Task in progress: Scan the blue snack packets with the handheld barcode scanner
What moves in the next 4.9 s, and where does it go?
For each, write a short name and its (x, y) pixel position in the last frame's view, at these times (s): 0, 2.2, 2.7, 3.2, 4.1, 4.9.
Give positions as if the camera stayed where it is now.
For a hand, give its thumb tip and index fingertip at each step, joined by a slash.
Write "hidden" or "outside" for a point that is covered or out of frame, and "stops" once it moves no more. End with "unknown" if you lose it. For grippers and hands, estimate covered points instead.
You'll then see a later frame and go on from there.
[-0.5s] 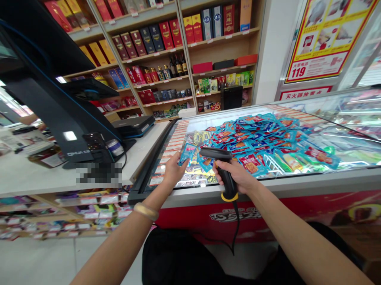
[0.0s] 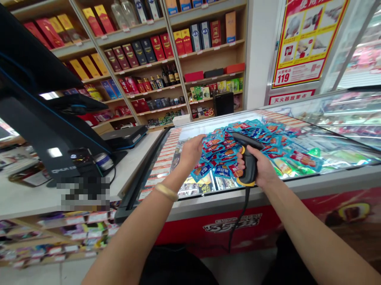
black and yellow barcode scanner: (249, 158) (233, 172) (234, 172) (234, 169) (233, 172) (232, 172)
right hand: (245, 146)/(241, 152) (229, 162)/(226, 166) stops

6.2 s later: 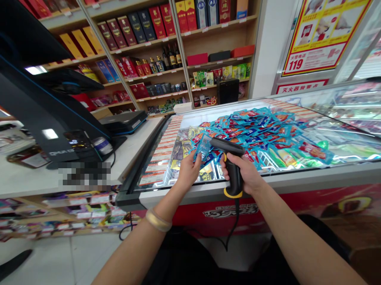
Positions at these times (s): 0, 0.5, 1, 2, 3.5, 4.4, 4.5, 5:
black and yellow barcode scanner: (232, 164) (217, 157) (216, 156) (229, 159) (219, 158) (230, 158) stops
blue snack packet: (204, 147) (155, 148) (152, 154) (152, 154) hidden hidden hidden hidden
blue snack packet: hidden hidden hidden (188, 147) (156, 147) (152, 151) stops
blue snack packet: hidden hidden hidden (199, 176) (199, 176) (201, 173) (200, 171) (173, 154)
left hand: (203, 154)/(205, 155) (158, 149)/(160, 141) (178, 153)/(173, 142) (189, 148)/(189, 149) (158, 144)/(162, 140) (204, 181)/(207, 164) (202, 176)/(204, 159) (164, 148)/(177, 149)
right hand: (225, 154)/(224, 160) (210, 145)/(210, 153) (209, 145)/(209, 151) (222, 148)/(221, 154) (209, 148)/(210, 154) (221, 147)/(221, 153) stops

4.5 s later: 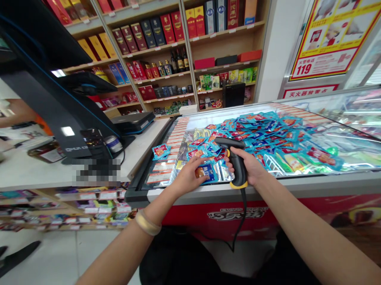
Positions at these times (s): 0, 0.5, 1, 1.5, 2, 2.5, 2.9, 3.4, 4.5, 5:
black and yellow barcode scanner: (236, 161) (236, 162) (230, 172) (230, 171) (218, 156) (230, 152) (230, 154) (227, 158) (221, 160) (209, 151)
blue snack packet: (206, 172) (180, 154) (185, 155) (186, 154) (162, 150) (159, 151) (159, 151) (159, 151) (159, 151) hidden
blue snack packet: (195, 154) (195, 154) (195, 154) (195, 154) (195, 154) (195, 154) (198, 145) (190, 151) (191, 151) (162, 148)
left hand: (207, 177)/(210, 160) (171, 148)/(184, 149) (178, 148)/(191, 146) (179, 149)/(192, 147) (170, 153)/(160, 145) (201, 159)/(196, 140) (196, 153)/(198, 149) (187, 148)/(185, 158) (195, 154)/(194, 154) (164, 148)/(158, 139)
right hand: (227, 149)/(227, 155) (227, 149)/(226, 156) (217, 164)/(218, 169) (217, 163)/(219, 168) (208, 145)/(209, 152) (221, 142)/(220, 147) (222, 144)/(221, 149) (217, 148)/(217, 154) (209, 150)/(211, 157) (200, 140)/(200, 148)

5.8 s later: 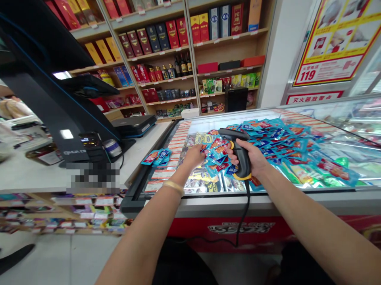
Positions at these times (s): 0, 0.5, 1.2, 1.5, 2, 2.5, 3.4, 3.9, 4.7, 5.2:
black and yellow barcode scanner: (240, 152) (236, 157) (234, 157) (228, 161) (234, 159) (248, 157) (242, 164) (241, 165) (230, 161) (251, 156)
blue snack packet: (204, 149) (197, 141) (204, 144) (173, 149) (161, 157) stops
blue snack packet: hidden hidden hidden hidden hidden (222, 147) (208, 140) (206, 140) (169, 154) (173, 156)
left hand: (202, 154)/(205, 146) (195, 142)/(198, 145) (201, 146)/(204, 145) (182, 150)/(184, 139) (190, 158)/(188, 147) (224, 156)/(221, 143) (201, 140)/(204, 148) (198, 140)/(202, 150) (181, 154)/(179, 147) (225, 162)/(219, 146)
right hand: (233, 141)/(231, 147) (227, 146)/(225, 152) (226, 145)/(224, 153) (219, 148)/(220, 157) (226, 147)/(225, 153) (242, 144)/(239, 150) (233, 151)/(231, 158) (230, 153)/(231, 160) (221, 148)/(221, 155) (245, 144)/(242, 149)

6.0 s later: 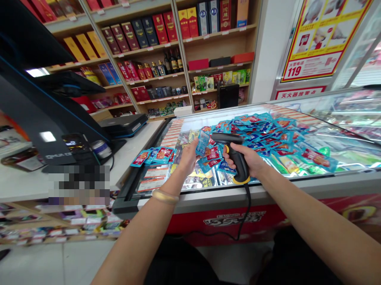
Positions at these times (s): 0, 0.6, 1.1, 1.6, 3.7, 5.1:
black and yellow barcode scanner: (236, 156) (234, 155) (193, 160) (232, 146) (231, 157) (237, 146)
blue snack packet: (202, 143) (192, 140) (148, 153) (151, 153) (151, 153) hidden
blue snack packet: hidden (208, 142) (208, 142) (208, 142) hidden (145, 153)
left hand: (197, 137)/(205, 143) (196, 137)/(198, 138) (159, 154)/(156, 149) (207, 154)/(204, 138) unknown
right hand: (228, 144)/(226, 152) (225, 143)/(224, 151) (184, 150)/(185, 157) (224, 134)/(223, 141) (221, 145)/(220, 153) (231, 134)/(228, 140)

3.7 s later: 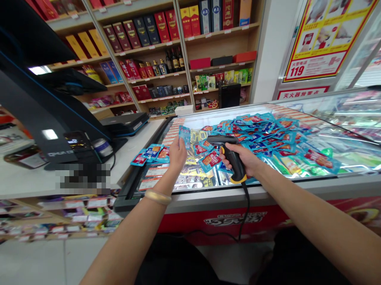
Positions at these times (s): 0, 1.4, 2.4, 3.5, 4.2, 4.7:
black and yellow barcode scanner: (233, 157) (239, 146) (237, 150) (216, 153) (238, 145) (236, 150)
blue snack packet: hidden (211, 143) (192, 136) (165, 147) (164, 151) (164, 151)
blue snack packet: hidden hidden hidden hidden (205, 148) (193, 138)
right hand: (223, 145)/(222, 152) (233, 133)/(230, 140) (230, 137)/(227, 144) (208, 140)/(207, 148) (232, 132)/(230, 138) (228, 137)/(226, 146)

